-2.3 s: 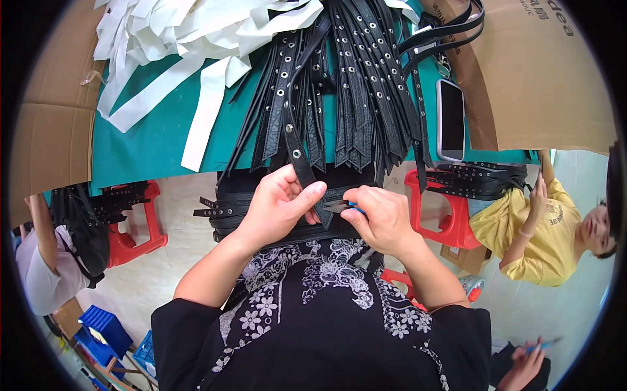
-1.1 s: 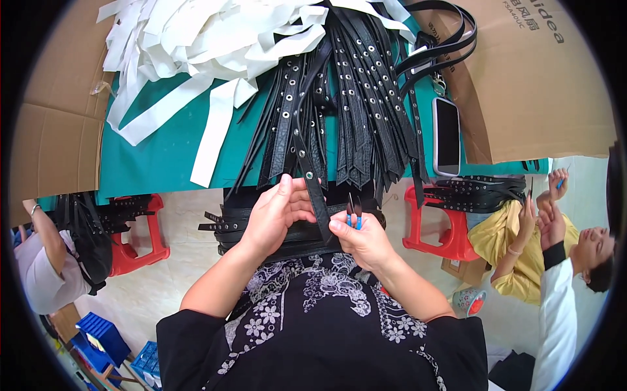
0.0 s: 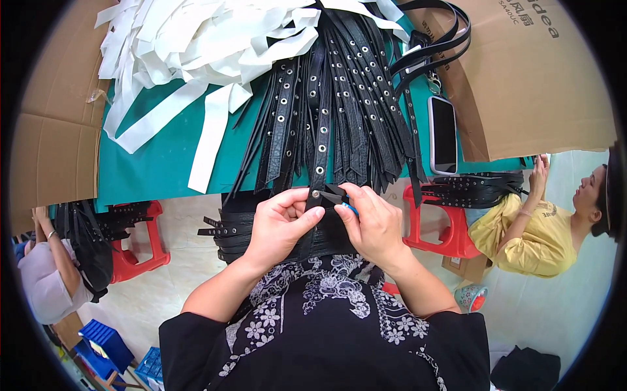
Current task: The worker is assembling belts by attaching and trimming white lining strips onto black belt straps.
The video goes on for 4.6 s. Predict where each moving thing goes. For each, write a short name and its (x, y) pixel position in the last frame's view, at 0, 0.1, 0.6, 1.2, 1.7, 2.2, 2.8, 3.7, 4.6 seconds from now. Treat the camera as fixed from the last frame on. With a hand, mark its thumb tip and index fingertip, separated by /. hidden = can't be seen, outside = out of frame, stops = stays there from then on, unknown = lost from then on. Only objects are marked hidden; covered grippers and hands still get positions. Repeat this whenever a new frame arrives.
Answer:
blue-handled thread snips: (343, 202) (344, 202) (353, 201) (346, 214) (352, 207) (354, 211) (351, 209) (356, 201) (376, 186)
black belt strap with eyelets: (321, 156) (322, 157) (333, 158) (334, 159) (335, 163) (336, 163) (339, 166) (329, 165) (327, 164)
left hand: (320, 213)/(321, 196) (321, 212)/(322, 195) (327, 212)/(330, 195) (332, 213)/(333, 197) (329, 219)/(330, 202) (329, 217)/(333, 202) (327, 220)/(332, 207) (325, 226)/(326, 198) (319, 216)/(330, 204)
right hand: (342, 205)/(348, 188) (340, 206)/(347, 188) (345, 207)/(353, 188) (337, 219)/(342, 205) (350, 212)/(354, 195) (354, 217)/(357, 198) (354, 217)/(355, 200) (351, 209)/(361, 192) (352, 193)/(359, 185)

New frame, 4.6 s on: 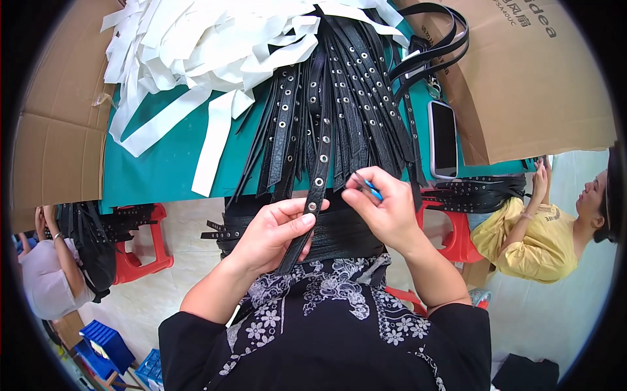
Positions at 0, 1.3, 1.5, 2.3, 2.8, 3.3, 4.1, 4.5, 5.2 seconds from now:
blue-handled thread snips: (369, 187) (355, 196) (352, 197) (361, 173) (355, 171) (371, 164) (354, 201) (348, 198) (360, 196)
left hand: (314, 217)/(326, 205) (319, 218)/(329, 206) (318, 215)/(328, 208) (314, 218)/(325, 207) (318, 216)/(328, 203) (321, 218)/(328, 204) (315, 220)/(320, 206) (324, 222)/(327, 205) (324, 222)/(324, 191)
right hand: (345, 194)/(353, 186) (352, 202)/(361, 186) (349, 205)/(359, 188) (354, 181)/(365, 166) (347, 178)/(358, 162) (347, 171)/(353, 140) (331, 208)/(348, 192) (347, 194)/(355, 182) (350, 203)/(359, 185)

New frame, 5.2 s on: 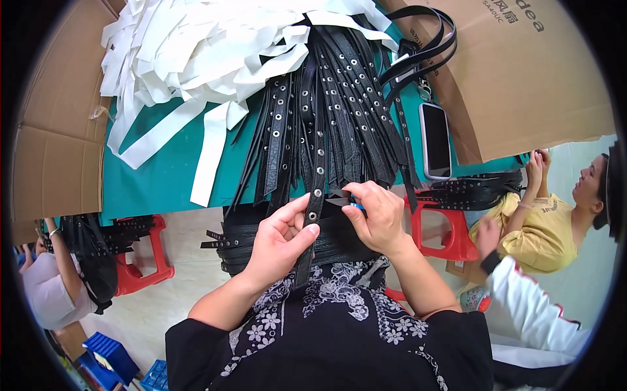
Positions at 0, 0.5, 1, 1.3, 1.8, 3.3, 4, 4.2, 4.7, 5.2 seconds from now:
blue-handled thread snips: (350, 200) (346, 197) (349, 188) (342, 189) (363, 181) (345, 202) (367, 156) (372, 186) (423, 196) (407, 199)
black belt strap with eyelets: (319, 173) (322, 172) (318, 170) (317, 171) (341, 168) (286, 197) (319, 194) (351, 183) (388, 170) (366, 202)
left hand: (316, 226)/(315, 197) (318, 225)/(317, 194) (315, 224)/(321, 196) (314, 226)/(320, 197) (343, 219)/(343, 195) (274, 204)/(293, 199) (161, 303)/(154, 308) (214, 247)/(214, 246) (380, 185)/(379, 182) (362, 214)/(360, 214)
right hand: (341, 208)/(348, 190) (341, 201)/(348, 189) (346, 196)/(350, 183) (341, 196)/(346, 181) (367, 189)/(370, 175) (328, 188)/(319, 195) (343, 154)/(356, 158) (351, 190)/(365, 193) (404, 197)/(411, 196) (377, 201)/(396, 203)

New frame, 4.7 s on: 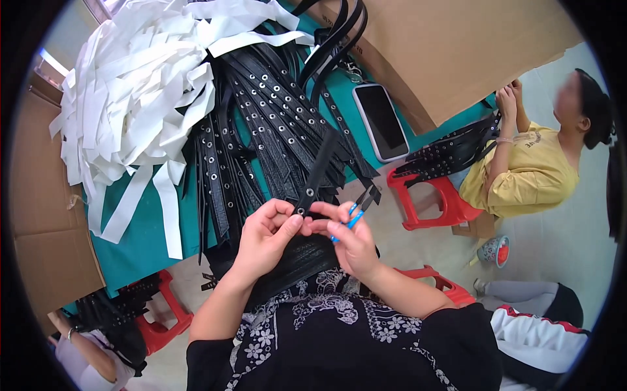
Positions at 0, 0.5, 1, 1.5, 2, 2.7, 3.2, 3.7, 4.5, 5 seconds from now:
blue-handled thread snips: (355, 213) (338, 222) (326, 212) (305, 248) (306, 252) (308, 247) (301, 253) (304, 248) (309, 240) (310, 234)
black belt strap with eyelets: (306, 200) (295, 238) (267, 265) (269, 279) (270, 281) (267, 280) (267, 280) (266, 282) (267, 287) (261, 282)
left hand: (300, 220)/(300, 216) (293, 251)/(293, 250) (269, 249)/(282, 246) (270, 264)/(281, 255) (271, 267)/(283, 261) (269, 264)/(284, 258) (268, 265)/(279, 258) (266, 269)/(277, 261) (266, 268)/(284, 269) (249, 265)/(270, 260)
right hand: (332, 222)/(341, 218) (306, 233)/(326, 230) (317, 222)/(326, 213) (304, 256)/(309, 241) (304, 259)/(310, 246) (306, 253)/(314, 240) (302, 267)/(304, 252) unknown

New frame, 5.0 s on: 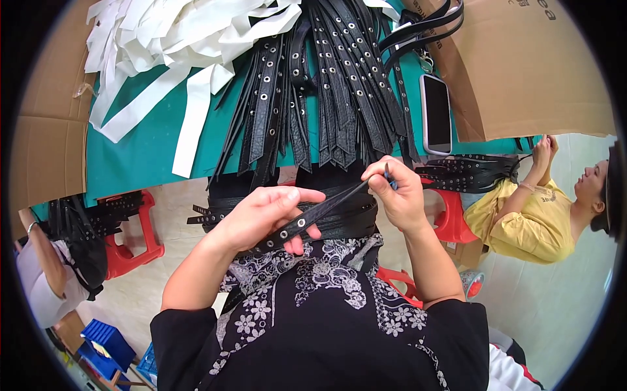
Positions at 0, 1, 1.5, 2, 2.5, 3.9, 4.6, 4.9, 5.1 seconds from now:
blue-handled thread snips: (390, 177) (354, 188) (355, 194) (345, 207) (361, 177) (343, 209) (356, 197) (370, 194) (360, 193)
black belt strap with eyelets: (305, 221) (324, 196) (317, 207) (308, 221) (312, 218) (310, 230) (312, 229) (307, 216) (303, 211)
left hand: (298, 194)/(319, 196) (319, 205)/(328, 187) (310, 207)/(324, 202) (300, 216)/(317, 216) (301, 216)/(317, 215) (312, 226)/(319, 224) (312, 227)/(319, 222) (303, 225)/(309, 225) (294, 216)/(304, 215)
right hand: (367, 182)/(366, 180) (360, 196)/(364, 180) (363, 203)/(364, 185) (355, 213)/(353, 197) (365, 194)/(361, 180) (350, 217)/(354, 203) (344, 207)/(348, 199) (347, 198)/(350, 200) (354, 202)/(361, 182)

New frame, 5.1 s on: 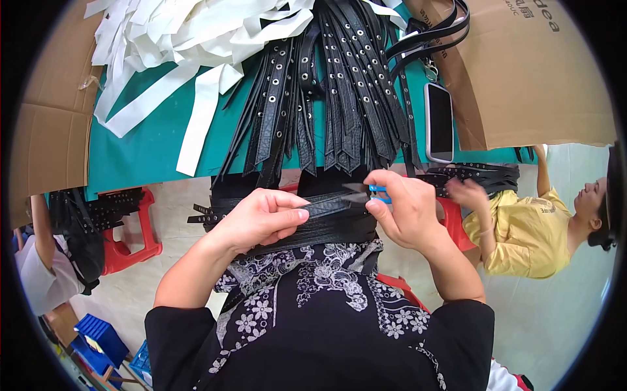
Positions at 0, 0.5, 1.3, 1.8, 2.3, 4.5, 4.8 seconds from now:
blue-handled thread snips: (370, 194) (352, 206) (395, 190) (466, 196) (310, 125) (351, 191) (349, 189)
black belt strap with eyelets: (313, 209) (321, 207) (349, 218) (278, 239) hidden hidden hidden
black belt strap with eyelets: (270, 99) (270, 99) (270, 99) (270, 99) (270, 99) (315, 109) (315, 109)
left hand: (305, 213)/(314, 213) (318, 213)/(330, 206) (350, 231)/(351, 222) (339, 253)/(345, 234) (257, 174)/(242, 168) (316, 200)/(324, 189) (317, 201)/(324, 191)
right hand: (365, 202)/(372, 183) (344, 212)/(361, 204) (377, 192)/(377, 191) (457, 186)/(460, 180) (298, 126)/(303, 129) (343, 199)/(355, 182) (343, 197)/(354, 180)

